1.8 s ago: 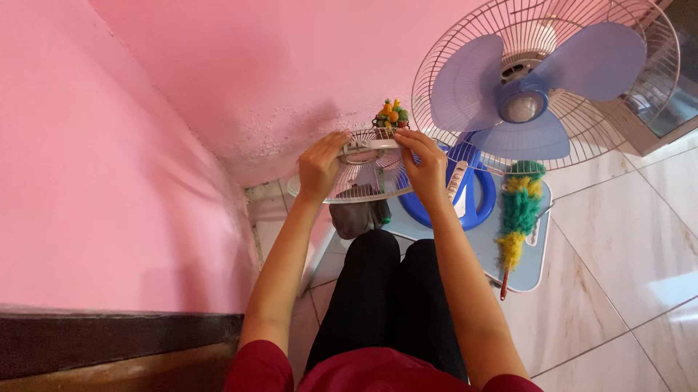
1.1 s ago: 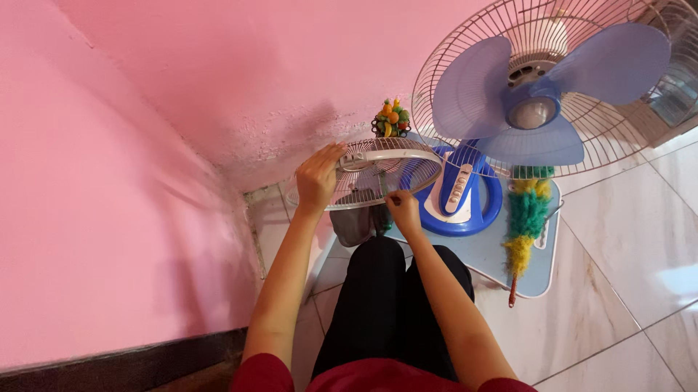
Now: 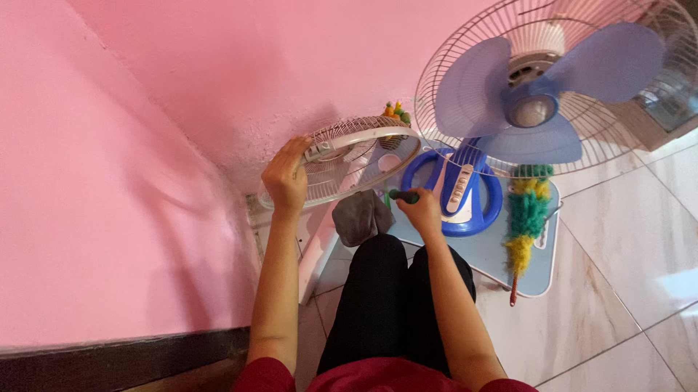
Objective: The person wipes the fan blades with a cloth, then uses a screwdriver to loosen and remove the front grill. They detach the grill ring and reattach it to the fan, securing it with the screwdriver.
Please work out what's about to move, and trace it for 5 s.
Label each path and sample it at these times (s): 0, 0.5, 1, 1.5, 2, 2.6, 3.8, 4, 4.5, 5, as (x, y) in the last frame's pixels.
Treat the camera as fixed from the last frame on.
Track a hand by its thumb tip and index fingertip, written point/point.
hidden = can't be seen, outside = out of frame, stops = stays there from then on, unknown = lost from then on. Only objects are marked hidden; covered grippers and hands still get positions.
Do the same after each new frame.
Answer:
round wire front fan grill: (344, 162) (416, 217) (465, 271) (468, 269) (468, 272) (487, 292) (493, 264) (486, 260) (484, 265) (479, 268)
white plastic grill ring: (376, 133) (455, 193) (536, 266) (547, 282) (525, 285) (496, 315) (562, 246) (559, 243) (554, 252) (553, 258)
green and black screwdriver: (397, 196) (542, 252) (660, 307) (652, 298) (665, 317) (635, 332) (687, 293) (675, 288) (666, 301) (664, 302)
left hand: (296, 154)/(308, 138) (356, 186)/(375, 168) (429, 224)/(462, 217) (478, 268)/(483, 233) (451, 264)/(463, 234) (415, 270)/(435, 245) (486, 225)/(494, 195) (485, 224)/(489, 197) (482, 225)/(484, 201) (480, 242)/(486, 215)
right hand: (397, 200)/(410, 190) (611, 236)/(596, 219) outside outside outside outside outside outside (670, 325)/outside (667, 319)/outside

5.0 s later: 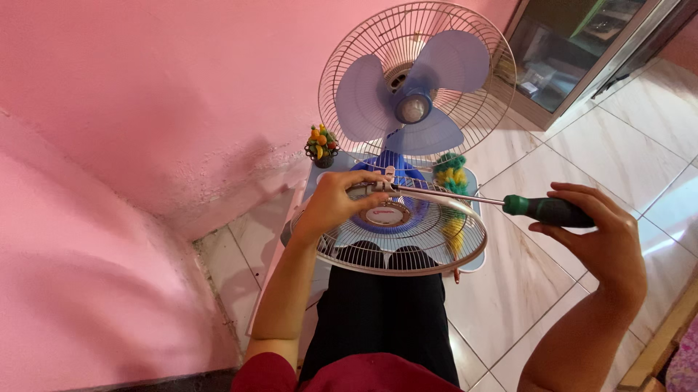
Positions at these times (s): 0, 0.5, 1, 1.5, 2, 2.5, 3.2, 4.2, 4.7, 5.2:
white plastic grill ring: (442, 200) (444, 209) (443, 210) (445, 211) (445, 210) (449, 214) (451, 215) (448, 207) stops
green and black screwdriver: (508, 204) (521, 210) (528, 211) (529, 219) (519, 210) (523, 216) (534, 216) (526, 205) (528, 209) (536, 209)
left hand: (384, 203)/(385, 181) (393, 212)/(394, 190) (398, 213)/(398, 193) (398, 215)/(397, 193) (395, 215)/(396, 192) (396, 218)/(393, 197) (401, 219)/(398, 194) (401, 211)/(400, 191) (394, 213)/(390, 194) (402, 213)/(396, 191)
right hand: (535, 225)/(555, 191) (580, 218)/(596, 195) (590, 222)/(602, 220) (579, 244)/(601, 224) (600, 217)/(603, 191) (574, 239)/(597, 216) (602, 238)/(609, 207) (576, 206)/(587, 194) (584, 231)/(609, 200) (608, 225)/(624, 194)

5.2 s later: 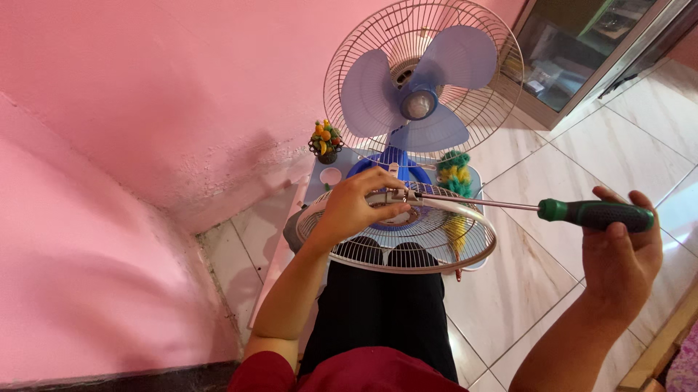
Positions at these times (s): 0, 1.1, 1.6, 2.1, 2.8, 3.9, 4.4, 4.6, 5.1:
right hand: (616, 226)/(632, 195) (614, 218)/(621, 202) (629, 211)/(615, 206) (644, 216)/(624, 200) (631, 212)/(621, 203) (596, 236)/(611, 208) (630, 222)/(620, 215) (609, 226)/(614, 204) (604, 204)/(609, 199)

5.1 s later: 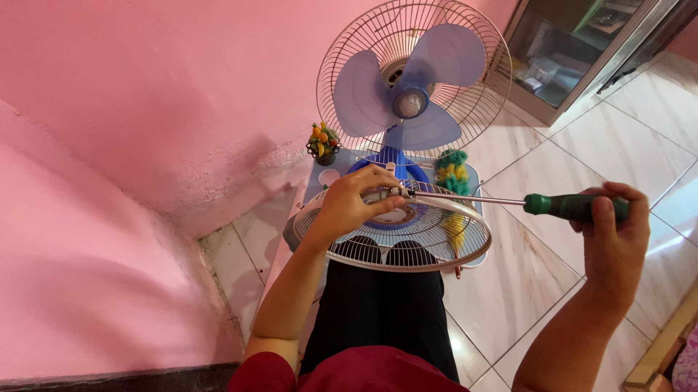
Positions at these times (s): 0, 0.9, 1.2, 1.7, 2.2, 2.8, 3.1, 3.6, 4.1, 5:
green and black screwdriver: (529, 204) (528, 203) (527, 200) (524, 201) (526, 206) (529, 211) (541, 213) (541, 213) (540, 211) (559, 209)
left hand: (403, 205)/(399, 185) (403, 204)/(399, 185) (401, 202)/(395, 183) (399, 202)/(395, 183) (398, 202)/(393, 184) (398, 205)/(394, 184) (400, 205)/(398, 186) (401, 197)/(402, 183) (400, 185)/(403, 173) (397, 182)/(396, 172)
right hand: (598, 197)/(602, 191) (592, 218)/(615, 186) (625, 202)/(612, 192) (587, 218)/(605, 189) (594, 227)/(601, 203) (585, 220)/(595, 209) (600, 231)/(608, 217) (595, 234)/(604, 217) (590, 233)/(600, 218) (615, 231)/(615, 221)

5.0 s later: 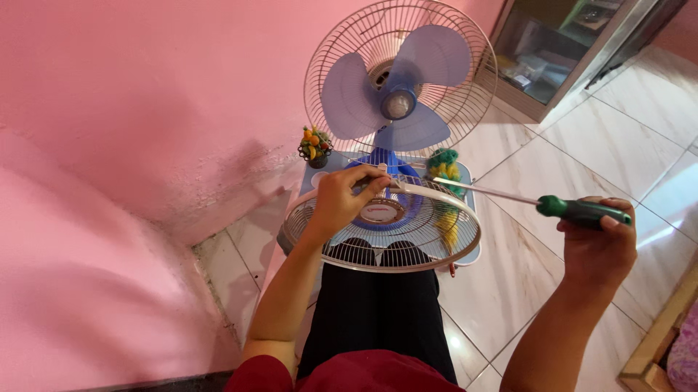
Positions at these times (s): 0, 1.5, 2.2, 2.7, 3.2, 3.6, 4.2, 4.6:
round wire front fan grill: (382, 223) (381, 218) (387, 206) (386, 209) (374, 214) (371, 217) stops
white plastic grill ring: (441, 197) (436, 198) (434, 193) (437, 194) (430, 194) (420, 191) stops
green and black screwdriver: (542, 205) (488, 182) (447, 211) (440, 217) (432, 223) stops
left hand: (387, 183)/(386, 173) (369, 183)/(365, 176) (365, 179)/(363, 172) (377, 183)/(375, 177) (376, 184)/(375, 176) (384, 184)/(382, 176) (383, 184)/(379, 162) (381, 186)/(381, 159)
right hand: (603, 224)/(603, 214) (479, 206)/(481, 199) (436, 214)/(451, 212) (424, 214)/(432, 210) (464, 192)/(463, 187) (422, 199)/(424, 185) (381, 193)/(387, 177) (380, 192)/(385, 172)

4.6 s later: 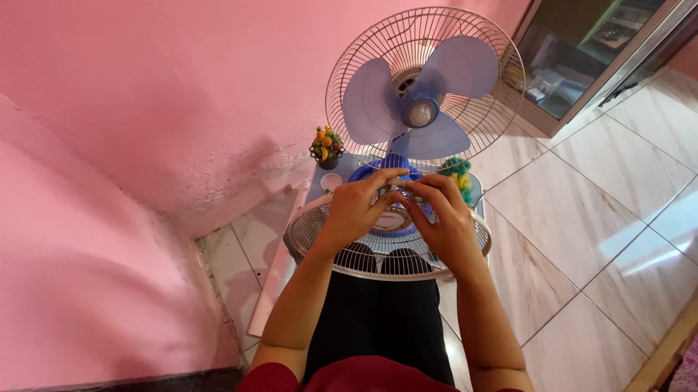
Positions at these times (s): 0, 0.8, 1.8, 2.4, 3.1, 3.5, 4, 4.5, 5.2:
round wire front fan grill: (388, 232) (393, 236) (415, 225) (411, 225) (401, 221) (394, 219) stops
white plastic grill ring: (447, 207) (529, 240) (539, 241) (503, 207) (538, 233) (541, 228) (538, 229) (533, 231) (545, 217)
left hand: (403, 196)/(404, 169) (349, 187)/(372, 137) (329, 180)/(359, 133) (361, 168)/(363, 144) (372, 185)/(371, 177) (366, 194)/(359, 175) (355, 189)/(349, 175) (330, 186)/(325, 164) (330, 182)/(334, 165)
right hand: (402, 203)/(409, 183) (372, 210)/(376, 193) (351, 198)/(361, 181) (366, 191)/(377, 189) (382, 184)/(386, 175) (416, 187)/(417, 175) (445, 195)/(442, 189) (449, 182)/(445, 177) (508, 199)/(508, 200)

